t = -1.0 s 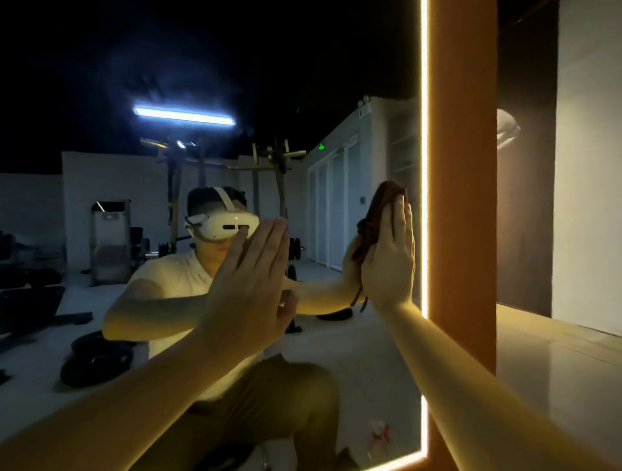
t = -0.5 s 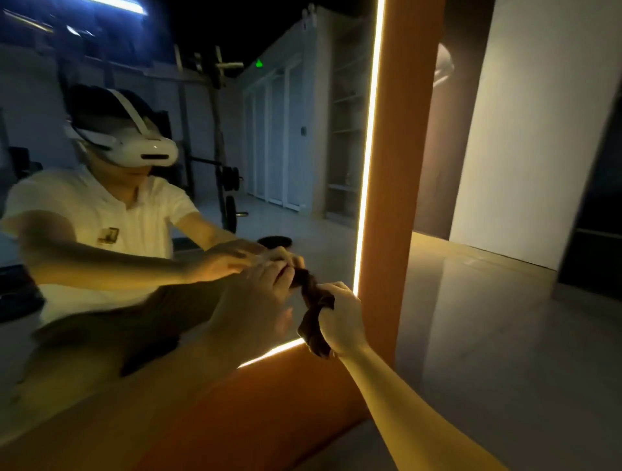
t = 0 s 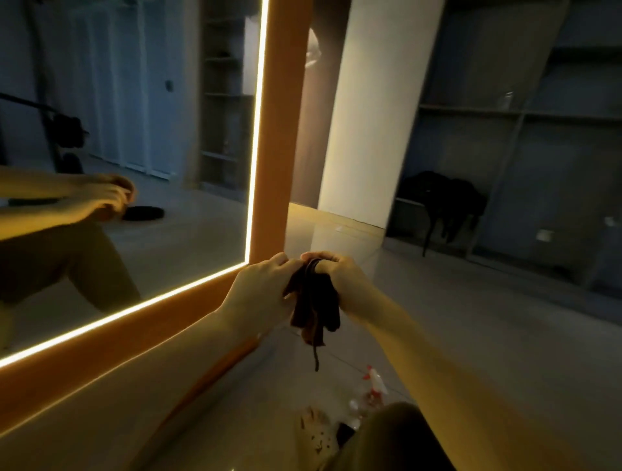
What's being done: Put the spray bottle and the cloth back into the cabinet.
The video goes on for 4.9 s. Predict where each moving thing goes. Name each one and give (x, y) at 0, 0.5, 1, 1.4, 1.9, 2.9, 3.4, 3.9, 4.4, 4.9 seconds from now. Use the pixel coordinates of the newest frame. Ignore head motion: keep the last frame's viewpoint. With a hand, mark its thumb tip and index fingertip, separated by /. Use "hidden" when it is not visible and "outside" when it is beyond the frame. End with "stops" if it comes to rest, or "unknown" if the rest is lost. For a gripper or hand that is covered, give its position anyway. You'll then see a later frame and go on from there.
dark red cloth: (314, 301) (439, 350) (418, 398) (388, 411) (388, 417) hidden hidden outside outside outside
black cloth with green patch: (344, 433) (344, 433) (344, 433) (344, 433) (369, 444) (618, 50) outside outside hidden hidden
clear spray bottle with red and white trigger: (370, 398) (370, 398) (370, 398) (370, 398) (377, 404) outside outside outside outside outside
left hand: (306, 287)/(307, 271) (413, 334)/(412, 325) (359, 393)/(355, 379) (365, 438)/(364, 405) (359, 461)/(356, 449) outside/(613, 86) outside outside outside outside
right hand: (313, 267)/(302, 263) (450, 352)/(423, 328) (403, 367)/(420, 383) (377, 380)/(383, 376) (383, 389)/(388, 397) outside outside outside outside outside

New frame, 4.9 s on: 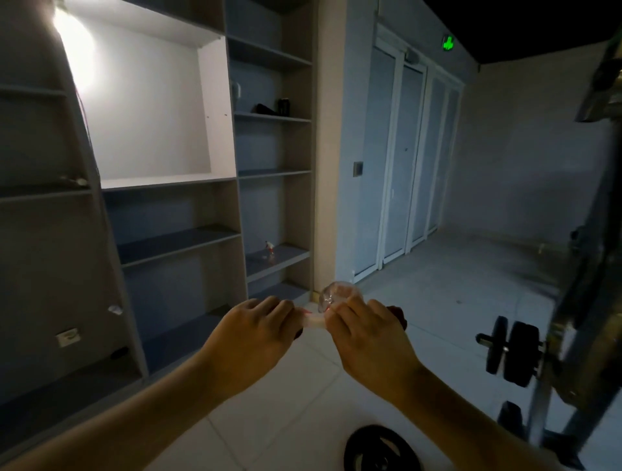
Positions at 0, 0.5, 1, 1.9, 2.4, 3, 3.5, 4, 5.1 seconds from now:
dark red cloth: (397, 317) (341, 231) (304, 199) (277, 164) (259, 159) (254, 164) (256, 160) (222, 166) (202, 164)
black cloth with green patch: hidden hidden hidden hidden (240, 154) (232, 157) (232, 155) (214, 158) (193, 163)
clear spray bottle with red and white trigger: (337, 302) (310, 232) (286, 199) (262, 163) (255, 159) (256, 169) (255, 165) stops
left hand: (280, 344)/(284, 322) (282, 254)/(282, 244) (262, 212)/(264, 206) (247, 173)/(249, 167) (235, 149)/(233, 152) (225, 158)/(225, 155) (222, 157)/(222, 156) (205, 161)/(206, 160) (195, 162)/(193, 162)
right hand: (340, 326)/(336, 320) (310, 236)/(309, 238) (280, 203)/(281, 203) (261, 167)/(261, 164) (254, 148)/(257, 148) (256, 154)/(256, 155) (254, 147)/(256, 148) (213, 159)/(213, 160) (199, 156)/(200, 161)

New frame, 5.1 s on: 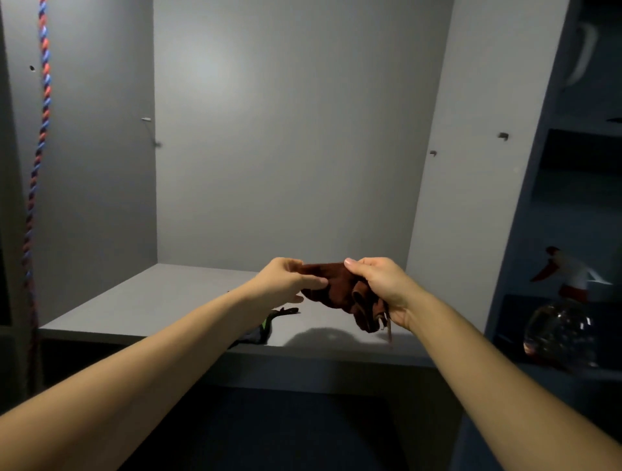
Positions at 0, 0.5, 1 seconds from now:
dark red cloth: (348, 291) (334, 295) (364, 341)
left hand: (324, 282)/(322, 278) (371, 240)/(349, 255) (357, 334)/(349, 318)
right hand: (345, 262)/(345, 278) (371, 272)/(367, 276) (366, 326)/(360, 326)

